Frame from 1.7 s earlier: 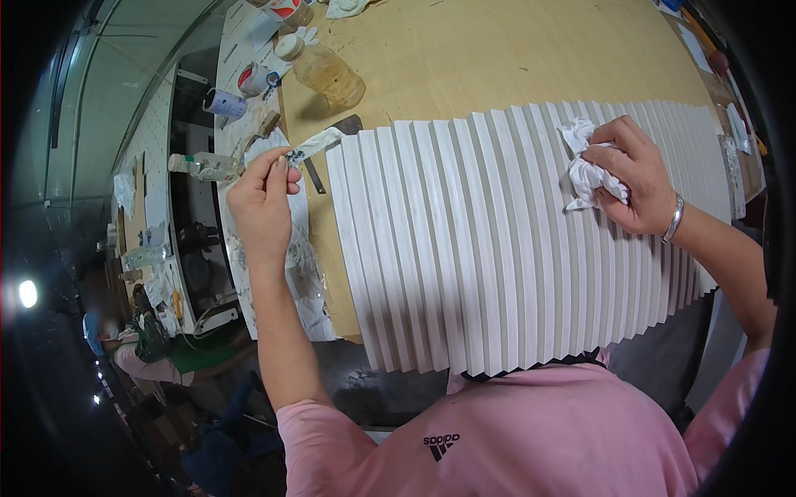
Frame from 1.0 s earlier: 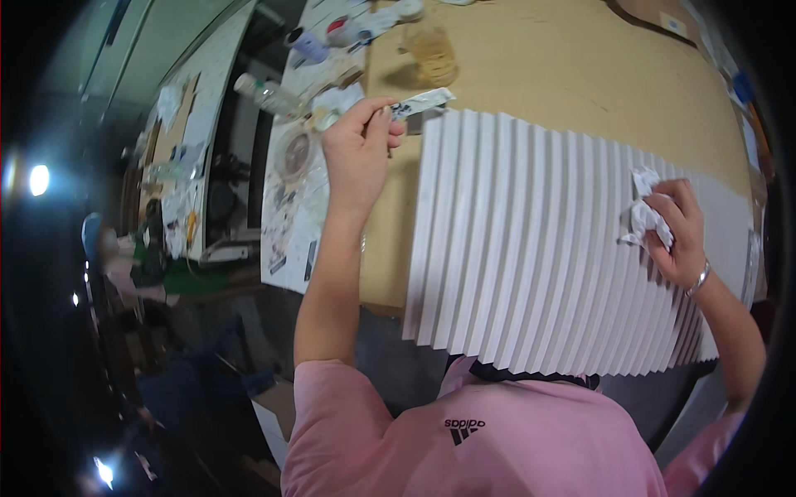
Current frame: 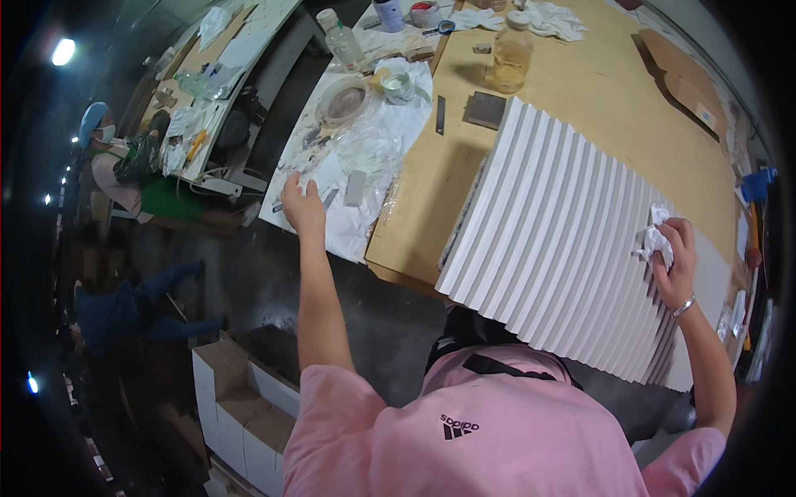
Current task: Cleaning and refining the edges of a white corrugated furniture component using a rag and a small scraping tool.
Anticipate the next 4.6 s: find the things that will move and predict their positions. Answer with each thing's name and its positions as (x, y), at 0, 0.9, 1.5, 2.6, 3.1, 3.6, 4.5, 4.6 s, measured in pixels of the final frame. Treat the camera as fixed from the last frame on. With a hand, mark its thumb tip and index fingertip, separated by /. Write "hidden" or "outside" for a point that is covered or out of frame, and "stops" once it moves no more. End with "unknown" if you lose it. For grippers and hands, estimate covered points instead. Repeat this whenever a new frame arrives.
white cleaning rag: (655, 239) (544, 117) (550, 118) (489, 322) (603, 101) (561, 242) (559, 270) (548, 294)
left hand: (309, 183)/(296, 173) (539, 148)/(561, 113) (539, 127)/(561, 108) (467, 350)/(507, 302) (587, 111)/(597, 89) (535, 264)/(580, 235) (544, 293)/(585, 265) (528, 323)/(570, 296)
right hand: (661, 257)/(663, 231) (637, 230)/(649, 192) (628, 228)/(639, 190) (627, 222)/(640, 186) (626, 222)/(639, 189) (625, 226)/(637, 193) (622, 221)/(634, 186) (622, 221)/(634, 186)

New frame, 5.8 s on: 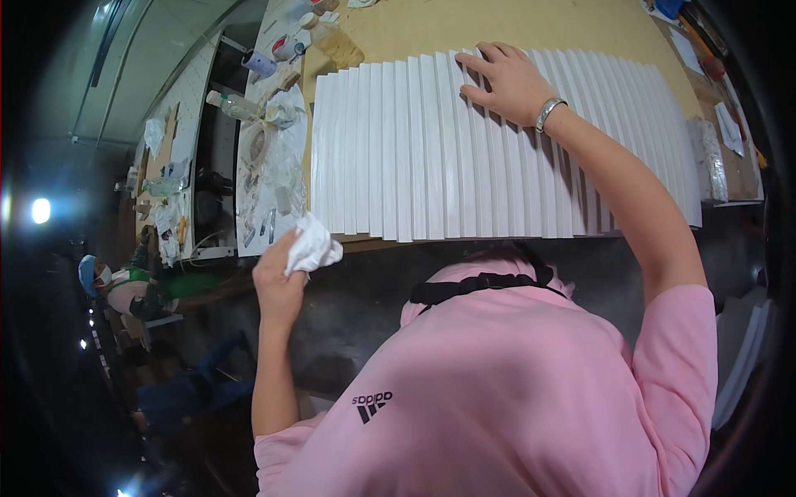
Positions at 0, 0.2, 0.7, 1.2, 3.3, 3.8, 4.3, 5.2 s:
white cleaning rag: (312, 246) (369, 189) (432, 196) (488, 95) hidden hidden hidden hidden
left hand: (299, 258)/(294, 225) (380, 220)/(389, 167) (419, 232)/(440, 183) (439, 119)/(445, 77) unknown
right hand: (469, 87)/(468, 56) (465, 85)/(460, 53) (700, 217)/(713, 210) (669, 293)/(676, 289) unknown

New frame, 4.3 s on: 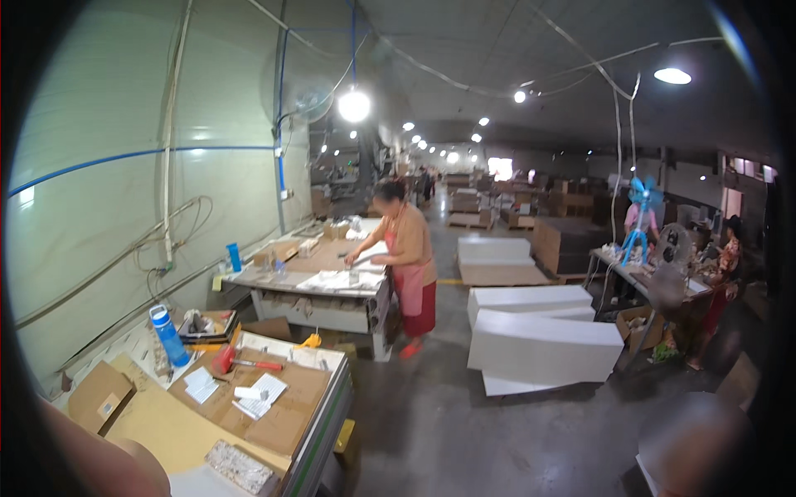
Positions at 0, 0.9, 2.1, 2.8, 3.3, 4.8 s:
blue water bottle: (173, 344) (173, 344) (169, 346) (172, 346) (195, 392) (234, 459)
blue and white bottle lid with loop handle: (159, 314) (159, 314) (154, 313) (155, 316) (162, 333) (189, 398)

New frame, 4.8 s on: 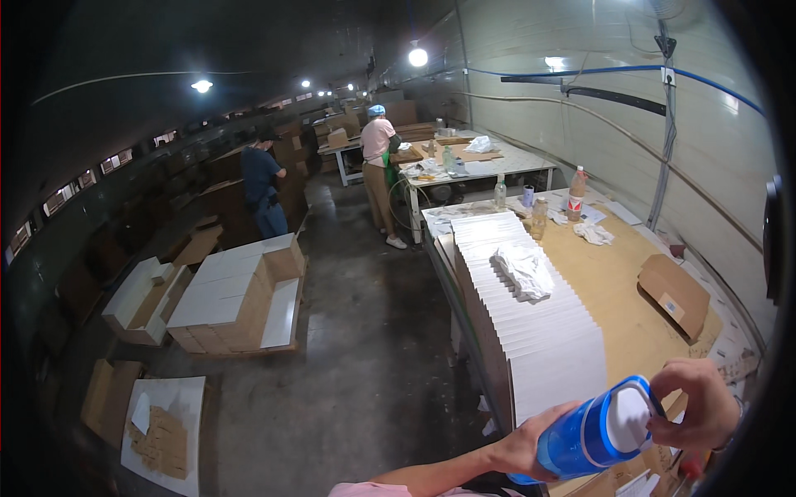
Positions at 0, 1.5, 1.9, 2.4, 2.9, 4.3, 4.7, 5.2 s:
blue water bottle: (572, 445) (571, 430) (538, 423) (524, 454) (519, 445) (529, 408) (528, 405) (529, 402)
blue and white bottle lid with loop handle: (626, 417) (627, 397) (656, 347) (661, 374) (659, 384) stops
left hand: (557, 476)/(584, 399) (557, 465)/(572, 389) (531, 449)/(532, 377) (530, 418)/(535, 378) (527, 434)/(517, 410) (565, 412)/(545, 397) (564, 407)/(543, 389) (565, 411)/(548, 387)
right hand: (645, 418)/(655, 399) (674, 356)/(665, 351) (676, 340)/(680, 318) (675, 358)/(678, 349) (673, 373)/(676, 366) stops

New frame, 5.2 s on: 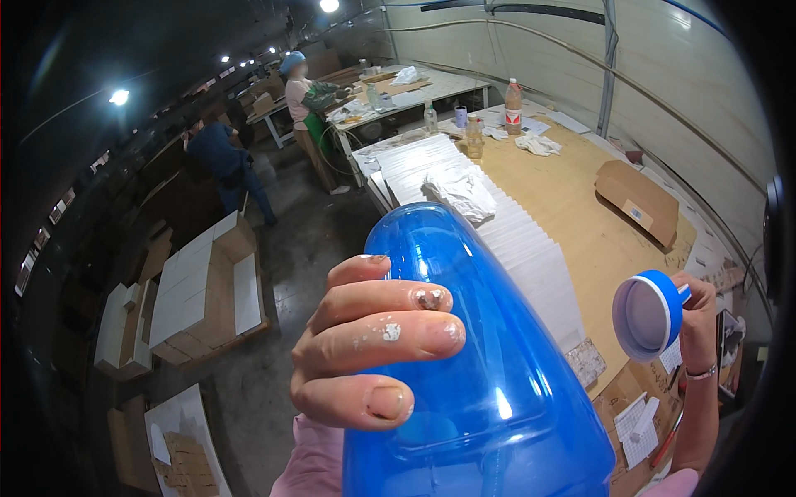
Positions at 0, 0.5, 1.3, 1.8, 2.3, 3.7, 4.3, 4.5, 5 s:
blue water bottle: (473, 360) (475, 357) (467, 362) (466, 372) (455, 384) (397, 353) (451, 349) (456, 348) (453, 368)
blue and white bottle lid with loop handle: (649, 314) (648, 315) (648, 313) (649, 318) (650, 326) (632, 325) (585, 315) (503, 354) (471, 367)
left hand: (475, 416)/(406, 403) (473, 411)/(405, 394) (466, 420)/(394, 405) (463, 436)/(381, 424) (447, 456)/(368, 441) (350, 382)/(293, 350) (431, 373)/(417, 294) (450, 396)/(450, 308) (452, 416)/(474, 331)
right hand: (662, 306)/(665, 299) (662, 304)/(665, 299) (661, 305)/(664, 299) (662, 309)/(666, 303) (665, 316)/(669, 310) (652, 317)/(652, 310) (627, 322)/(639, 286) (556, 369)/(570, 331) (527, 388)/(507, 367)

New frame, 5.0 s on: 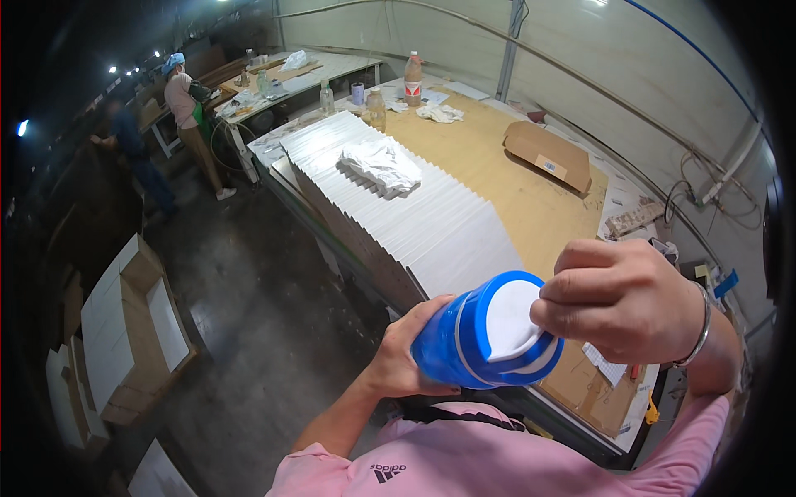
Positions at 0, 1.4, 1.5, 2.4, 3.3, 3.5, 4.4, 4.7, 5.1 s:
white cleaning rag: (381, 166) (381, 166) (381, 166) (381, 166) (381, 166) (381, 166) (395, 162) (401, 217) (437, 231)
blue water bottle: (450, 342) (516, 370) (527, 364) (646, 234) stops
blue and white bottle lid with loop handle: (511, 328) (583, 370) (593, 372) (664, 209) stops
left hand: (462, 390)/(453, 299) (519, 411)/(548, 333) (531, 406)/(561, 328) (520, 301)/(513, 285) (497, 363)/(490, 355) (487, 365)/(480, 352) (407, 173)/(408, 158) (383, 257)/(407, 248) (442, 240)/(460, 225)
right hand: (564, 329)/(549, 314) (620, 372)/(634, 358) (624, 387)/(635, 365) (662, 192)/(668, 200) (623, 223)/(626, 220) (558, 252)/(560, 247) (464, 262)/(482, 244) (468, 265)/(486, 246) (464, 271)/(483, 250)

